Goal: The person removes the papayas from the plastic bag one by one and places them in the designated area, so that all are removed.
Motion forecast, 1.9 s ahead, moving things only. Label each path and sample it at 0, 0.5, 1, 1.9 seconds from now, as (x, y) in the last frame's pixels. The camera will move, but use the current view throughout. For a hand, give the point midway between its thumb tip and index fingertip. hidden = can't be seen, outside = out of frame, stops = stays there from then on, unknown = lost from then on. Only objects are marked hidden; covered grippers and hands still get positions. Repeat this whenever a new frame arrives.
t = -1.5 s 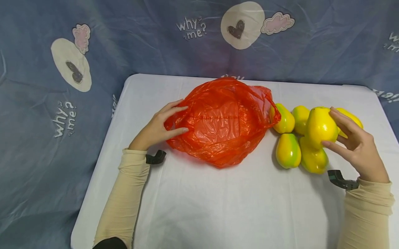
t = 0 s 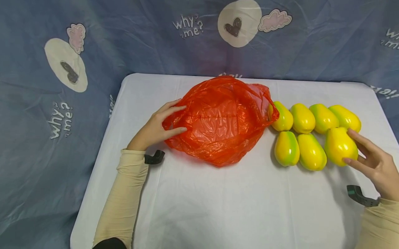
yellow papaya: (340, 146) (338, 151) stops

